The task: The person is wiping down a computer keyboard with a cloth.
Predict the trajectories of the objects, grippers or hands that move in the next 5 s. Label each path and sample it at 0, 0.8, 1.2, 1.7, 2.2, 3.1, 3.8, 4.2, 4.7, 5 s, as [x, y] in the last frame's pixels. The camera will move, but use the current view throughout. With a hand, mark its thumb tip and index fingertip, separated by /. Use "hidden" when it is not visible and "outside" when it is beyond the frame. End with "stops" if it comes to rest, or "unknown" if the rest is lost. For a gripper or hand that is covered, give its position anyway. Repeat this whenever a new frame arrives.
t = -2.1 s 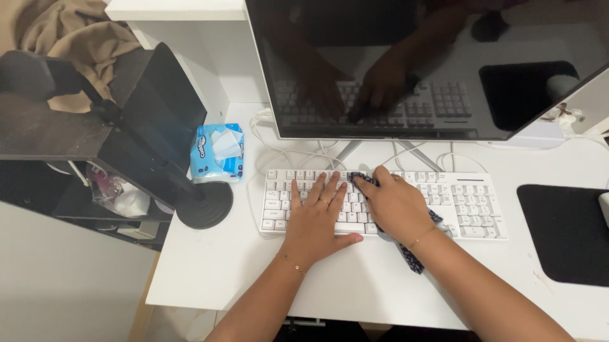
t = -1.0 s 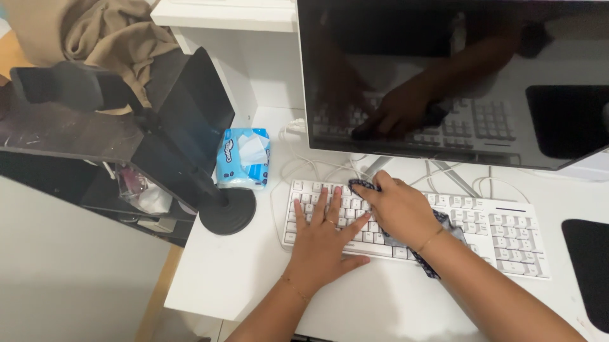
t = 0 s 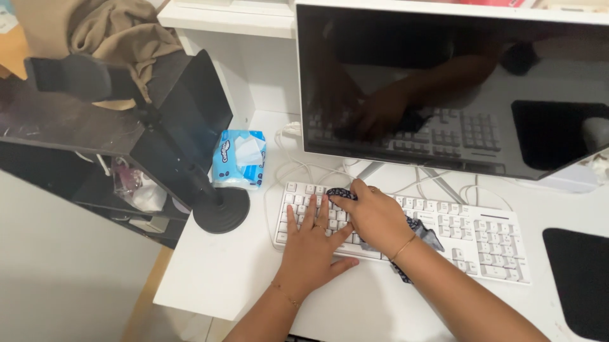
dark floral cloth: [419, 232] [411, 224] [405, 223] [389, 214] [382, 210] [380, 205] [382, 203] [369, 197] [354, 209] [352, 234]
left hand: [359, 260]/[353, 224] [362, 260]/[348, 221] [363, 260]/[344, 227] [361, 262]/[342, 222] [359, 257]/[342, 220] [359, 261]/[343, 223] [362, 258]/[345, 227] [266, 178]/[279, 173] [260, 159]/[306, 153] [266, 160]/[314, 169]
right hand: [354, 216]/[335, 198] [347, 209]/[326, 193] [340, 211]/[321, 194] [327, 200]/[311, 183] [310, 197]/[301, 190] [296, 190]/[315, 191] [320, 188]/[300, 175] [308, 187]/[296, 179] [292, 203]/[288, 195] [289, 231]/[287, 230]

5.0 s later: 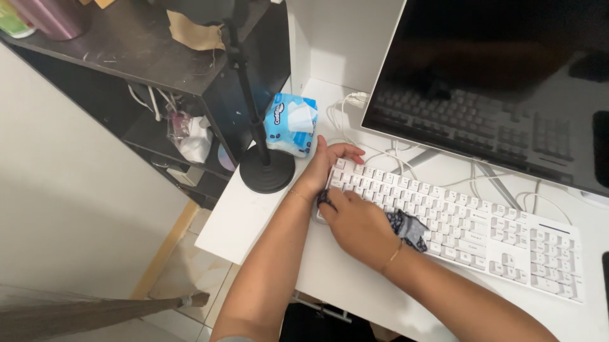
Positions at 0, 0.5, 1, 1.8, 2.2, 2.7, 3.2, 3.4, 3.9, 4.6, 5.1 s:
dark floral cloth: [402, 226] [408, 238] [423, 248] [485, 286] [388, 230] [373, 226] [448, 266] [430, 258] [418, 254] [423, 279] [396, 230]
left hand: [317, 133]/[361, 152] [323, 137]/[365, 156] [351, 155]/[364, 160] [360, 168]/[367, 165] [353, 158]/[368, 164] [354, 155]/[370, 162] [353, 154]/[369, 162] [352, 154]/[368, 164] [353, 154]/[367, 164] [360, 161]/[368, 165] [360, 161]/[369, 164]
right hand: [335, 211]/[332, 209] [339, 227]/[329, 218] [351, 240]/[337, 223] [414, 264]/[395, 240] [400, 249]/[387, 234] [385, 244]/[371, 232] [376, 245]/[363, 233] [361, 236]/[350, 223] [350, 231]/[337, 212] [381, 228]/[363, 217] [410, 244]/[392, 231]

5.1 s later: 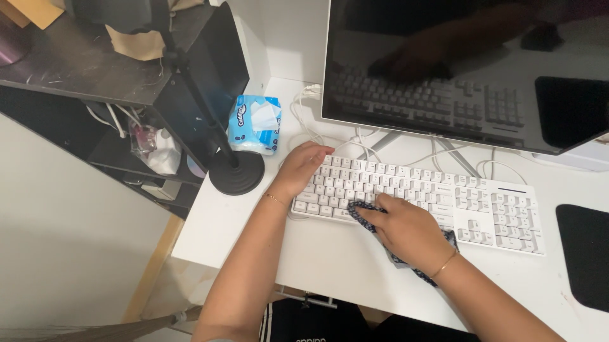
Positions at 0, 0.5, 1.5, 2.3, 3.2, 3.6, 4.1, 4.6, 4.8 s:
dark floral cloth: [364, 211] [377, 215] [406, 225] [422, 225] [341, 194] [349, 196] [360, 200] [368, 202] [371, 200]
right hand: [378, 223]/[360, 213] [393, 224]/[380, 214] [419, 237]/[414, 220] [450, 180]/[432, 171] [352, 206]/[339, 199] [360, 208]/[350, 201] [370, 212]/[361, 205] [379, 214]/[370, 206] [384, 214]/[374, 207]

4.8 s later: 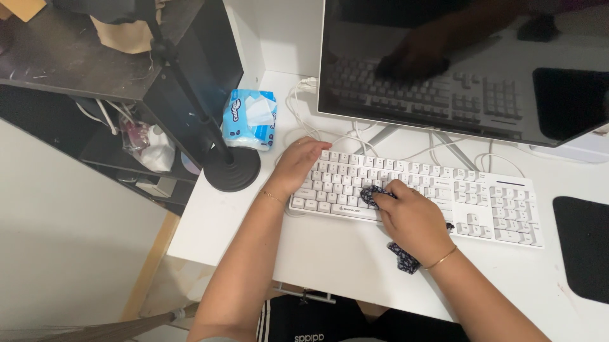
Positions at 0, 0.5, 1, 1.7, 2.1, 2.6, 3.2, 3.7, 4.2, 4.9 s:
dark floral cloth: [372, 195] [387, 195] [428, 260] [449, 264] [384, 172] [401, 201] [421, 205] [447, 211] [393, 186] [468, 242]
right hand: [385, 209]/[375, 201] [397, 212]/[389, 203] [420, 216]/[408, 208] [443, 218]/[433, 212] [394, 193]/[383, 185] [336, 185]/[324, 179] [356, 190]/[344, 185] [382, 194]/[370, 187] [409, 198]/[397, 193] [457, 205]/[443, 199]

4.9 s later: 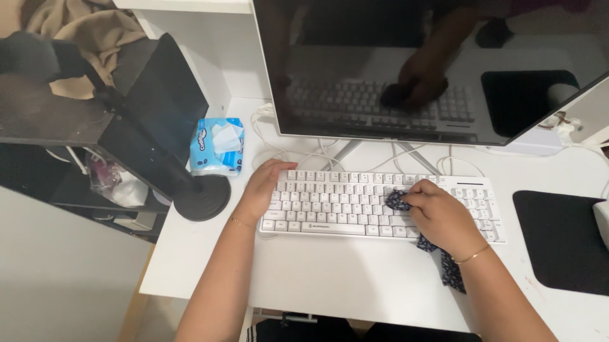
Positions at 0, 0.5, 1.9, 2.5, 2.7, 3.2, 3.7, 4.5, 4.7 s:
dark floral cloth: [430, 243] [409, 236] [397, 256] [417, 253] [373, 226] [364, 210] [355, 206] [344, 205] [335, 203]
left hand: [273, 162]/[297, 166] [271, 162]/[295, 166] [271, 160]/[295, 164] [272, 161]/[295, 164] [273, 163]/[293, 165] [271, 163]/[292, 163] [250, 161]/[281, 144] [251, 162]/[271, 135] [251, 163]/[271, 135]
right hand: [415, 209]/[404, 204] [380, 200]/[367, 189] [365, 207]/[356, 200] [389, 207]/[379, 194] [331, 184]/[317, 178] [333, 184]/[316, 181] [316, 177]/[301, 179] [300, 164]/[296, 167] [292, 173]/[282, 172]

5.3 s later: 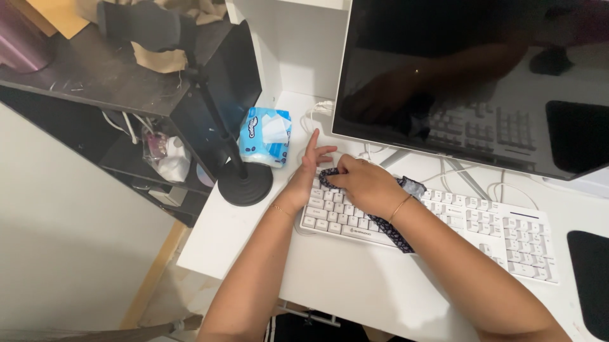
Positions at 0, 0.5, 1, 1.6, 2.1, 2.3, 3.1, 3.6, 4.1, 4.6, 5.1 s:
dark floral cloth: [386, 222] [378, 221] [379, 211] [474, 237] [529, 277] [531, 274] [536, 267] [541, 261] [416, 235] [420, 235] [386, 232]
white keyboard: [428, 223] [428, 223] [428, 223] [428, 223] [428, 230] [428, 228] [463, 246] [460, 249] [463, 247] [464, 249] [473, 256]
left hand: [301, 154]/[318, 130] [290, 150]/[312, 127] [296, 153]/[320, 133] [341, 185]/[336, 161] [323, 188]/[312, 185] [319, 186]/[317, 185] [311, 205]/[327, 191] [314, 215]/[321, 196] [315, 212]/[324, 195] [315, 215]/[325, 196] [323, 216]/[342, 202]
right hand: [349, 188]/[332, 184] [341, 183]/[321, 180] [331, 229]/[315, 226] [464, 271]/[449, 249] [563, 289]/[559, 275] [566, 287]/[559, 273] unknown

